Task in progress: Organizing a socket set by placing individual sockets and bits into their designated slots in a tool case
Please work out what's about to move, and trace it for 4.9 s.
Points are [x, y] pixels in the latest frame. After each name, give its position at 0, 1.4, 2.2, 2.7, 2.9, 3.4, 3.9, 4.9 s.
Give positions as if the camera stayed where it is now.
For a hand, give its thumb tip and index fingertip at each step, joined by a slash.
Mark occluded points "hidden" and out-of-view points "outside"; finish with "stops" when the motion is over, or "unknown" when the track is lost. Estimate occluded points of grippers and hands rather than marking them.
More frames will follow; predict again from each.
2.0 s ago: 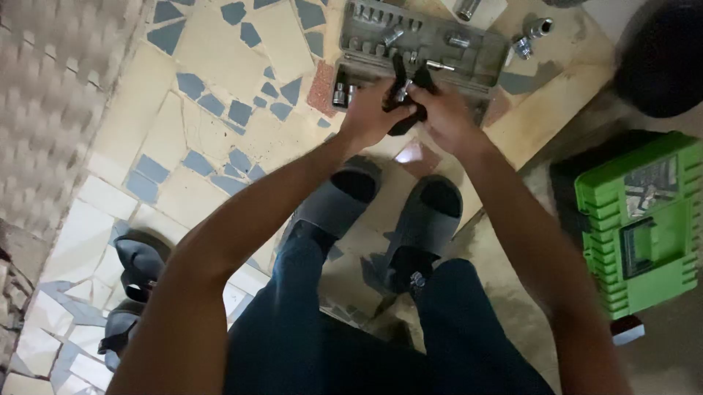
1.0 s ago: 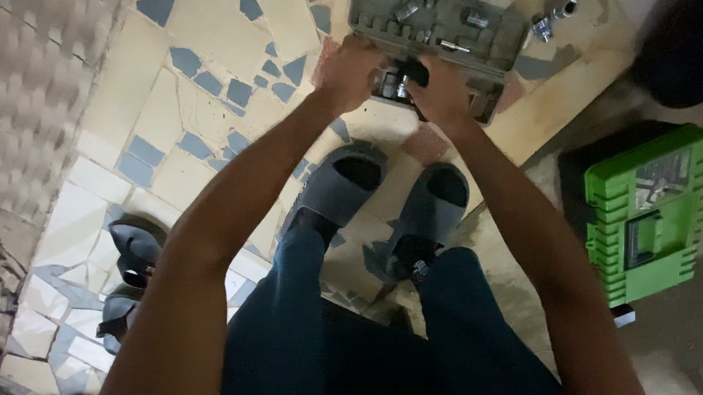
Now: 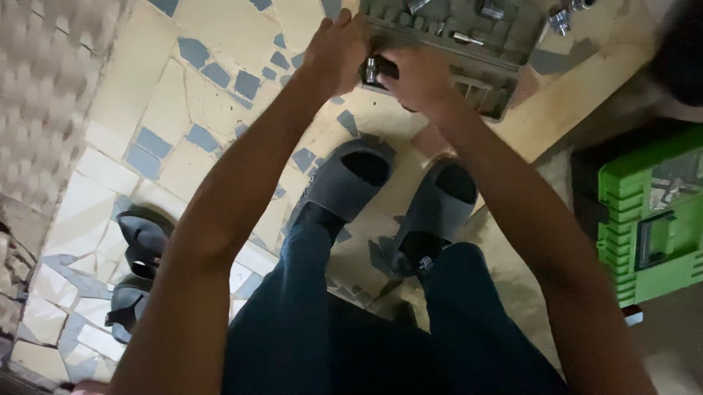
black cloth: [387, 69] [386, 73] [370, 82] [448, 62] [515, 42] [542, 38] [560, 52] [549, 56]
left hand: [354, 73]/[361, 46] [359, 83]/[358, 63] [358, 92]/[361, 45] [364, 57]/[361, 42] [398, 36]/[398, 29] [467, 22]/[469, 15] [462, 13]/[467, 8] [448, 21]/outside
right hand: [378, 75]/[381, 53] [379, 74]/[386, 59] [385, 89]/[372, 77] [460, 63]/[471, 75] [535, 30]/[529, 25] [574, 21]/[587, 37] [582, 31]/[577, 28] [569, 36]/[562, 30]

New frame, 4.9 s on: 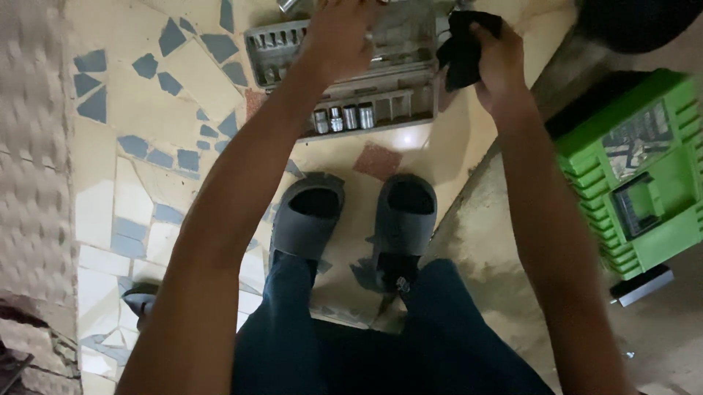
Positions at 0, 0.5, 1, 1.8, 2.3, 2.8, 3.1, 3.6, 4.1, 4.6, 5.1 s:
black cloth: [464, 48] [461, 37] [410, 27] [357, 86] [354, 76] [428, 71] [443, 88] [473, 70] [490, 80] [470, 88] [465, 85]
large chrome socket: hidden hidden hidden [324, 81] [329, 76] [413, 78] [443, 101] [453, 78] [420, 93] [394, 111] [391, 111]
right hand: [474, 25]/[468, 19] [475, 10]/[471, 5] [402, 17]/[397, 20] [354, 50]/[348, 69] [371, 82]/[349, 48] [421, 26]/[410, 64] [429, 53]/[425, 96] [474, 48]/[458, 46] [479, 77]/[488, 77] [467, 87]/[482, 78] [467, 85]/[482, 89]

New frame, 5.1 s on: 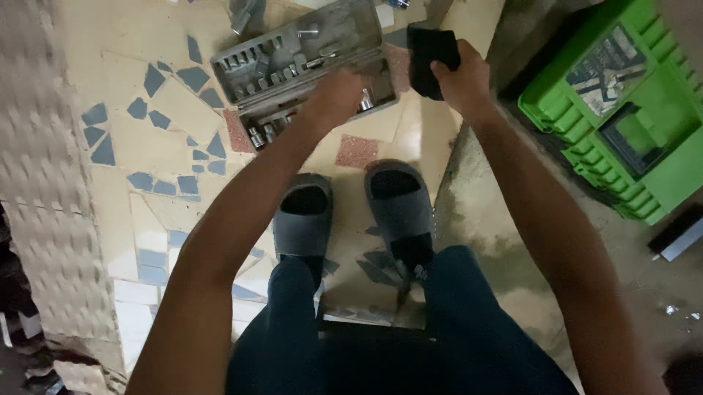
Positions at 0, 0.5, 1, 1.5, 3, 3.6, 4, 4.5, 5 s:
L-shaped chrome wrench: [244, 14] [244, 14] [244, 14] outside outside [253, 10] [263, 52] [273, 71] [360, 74]
wide chrome socket: outside outside outside outside outside outside [404, 12] [436, 24] [468, 35]
left hand: [357, 90]/[368, 90] [354, 69]/[344, 81] [276, 29]/[264, 3] outside [299, 12]/[289, 6] [321, 46]/[312, 22] [322, 55]/[308, 44] [274, 56]/[272, 87] [328, 68]/[297, 100]
right hand: [436, 61]/[452, 61] [436, 56]/[444, 53] [410, 13]/outside outside outside outside outside outside/[405, 9] outside/[447, 10]

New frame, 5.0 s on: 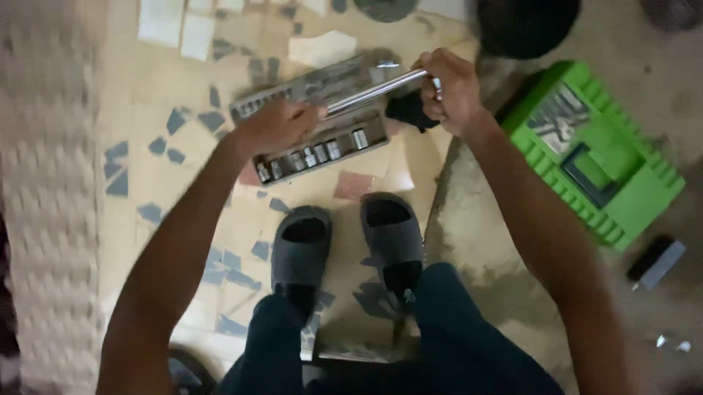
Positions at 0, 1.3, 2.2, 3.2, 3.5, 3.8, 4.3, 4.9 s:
black cloth: [412, 111] [366, 47] [327, 92] [339, 101] [338, 146] [346, 150] [359, 152] [370, 149]
L-shaped chrome wrench: [351, 101] [321, 86] [296, 115] [229, 122] [240, 140] [264, 139] [288, 144] [299, 142]
wide chrome socket: [436, 88] hidden [303, 25] [264, 97] [300, 132] [318, 138] [345, 136] [359, 137]
left hand: [325, 111]/[297, 137] [342, 88]/[343, 102] [299, 61]/[315, 81] [297, 82]/[308, 91] [342, 105]/[336, 118] [349, 113]/[345, 123] [349, 130]/[346, 126] [335, 132]/[348, 121]
right hand: [422, 52]/[420, 71] [376, 79]/[378, 68] [340, 93]/[332, 76] [365, 91]/[366, 87] [375, 126]/[370, 106] [373, 124]/[372, 124] [382, 137]/[383, 130] [389, 139]/[382, 118]

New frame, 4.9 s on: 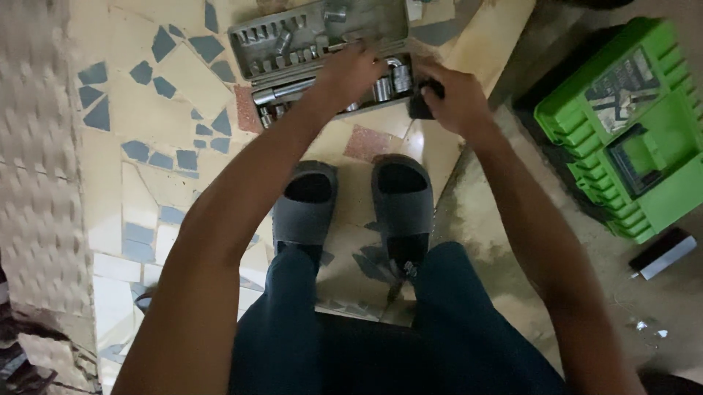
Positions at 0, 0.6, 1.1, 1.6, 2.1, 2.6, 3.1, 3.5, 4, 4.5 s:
gray socket set case: [324, 59] [324, 59] [333, 63] [332, 79] [335, 97] [338, 103] stops
black cloth: [425, 99] [405, 82] [376, 117] stops
L-shaped chrome wrench: [327, 80] [347, 120] stops
wide chrome socket: [402, 82] [403, 113] [404, 144] stops
stepped chrome socket adapter: outside outside outside outside outside [393, 34] [394, 42] stops
left hand: [359, 72]/[375, 60] [404, 85]/[411, 59] [344, 78]/[336, 36] [335, 100]/[335, 64] [347, 89]/[342, 64] [340, 84]/[337, 49] [364, 15]/[367, 2] outside outside [440, 12]/[439, 6]
right hand: [425, 88]/[419, 62] [422, 83]/[422, 73] [422, 72]/[418, 68] [410, 102]/[420, 99] [425, 63]/[437, 23] [409, 69]/[390, 35] [438, 17]/[431, 13] outside outside outside

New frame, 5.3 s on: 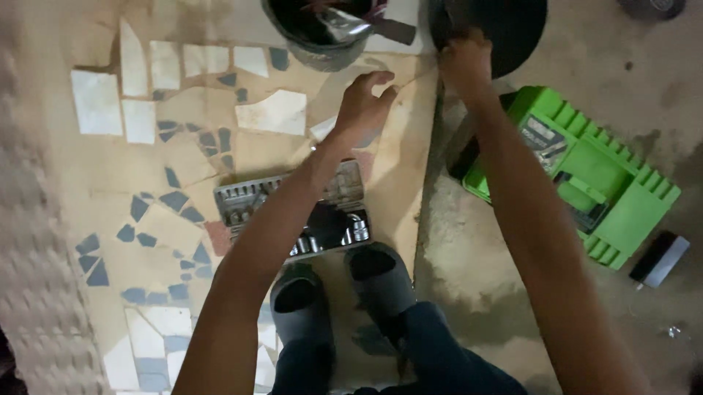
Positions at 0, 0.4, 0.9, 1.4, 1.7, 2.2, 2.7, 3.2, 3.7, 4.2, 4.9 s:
gray socket set case: [292, 213] [292, 213] [292, 213] [292, 213] [292, 213] [292, 213] [292, 213] [290, 208] [284, 186] [281, 169] [284, 165]
black cloth: [326, 224] [326, 224] [326, 224] [326, 224] [326, 224] [326, 224] [326, 224] [326, 224] [326, 224] [289, 181] [325, 171]
stepped chrome socket adapter: [325, 162] [325, 162] [325, 162] [325, 162] [325, 162] [325, 162] [321, 166] [293, 162] [293, 162] hidden hidden
small red loop band: hidden [427, 58] [333, 124] [286, 136] [261, 143] stops
left hand: [395, 85]/[393, 75] [419, 64]/[420, 38] [328, 123]/[330, 122] [292, 151]/[288, 134] [386, 150]/[389, 139] [456, 196]/[475, 152] [327, 156]/[330, 152] [283, 228]/[274, 195] [275, 204]/[273, 176] [268, 192]/[259, 168] [268, 174]/[271, 159]
right hand: [449, 51]/[453, 59] [437, 54]/[438, 62] [347, 127]/[336, 125] [343, 143]/[333, 138] [423, 152]/[424, 141] [467, 182]/[504, 156] [413, 176]/[412, 149] [352, 200]/[345, 179] [352, 168]/[334, 157] [306, 184]/[301, 158] [348, 163]/[335, 159]

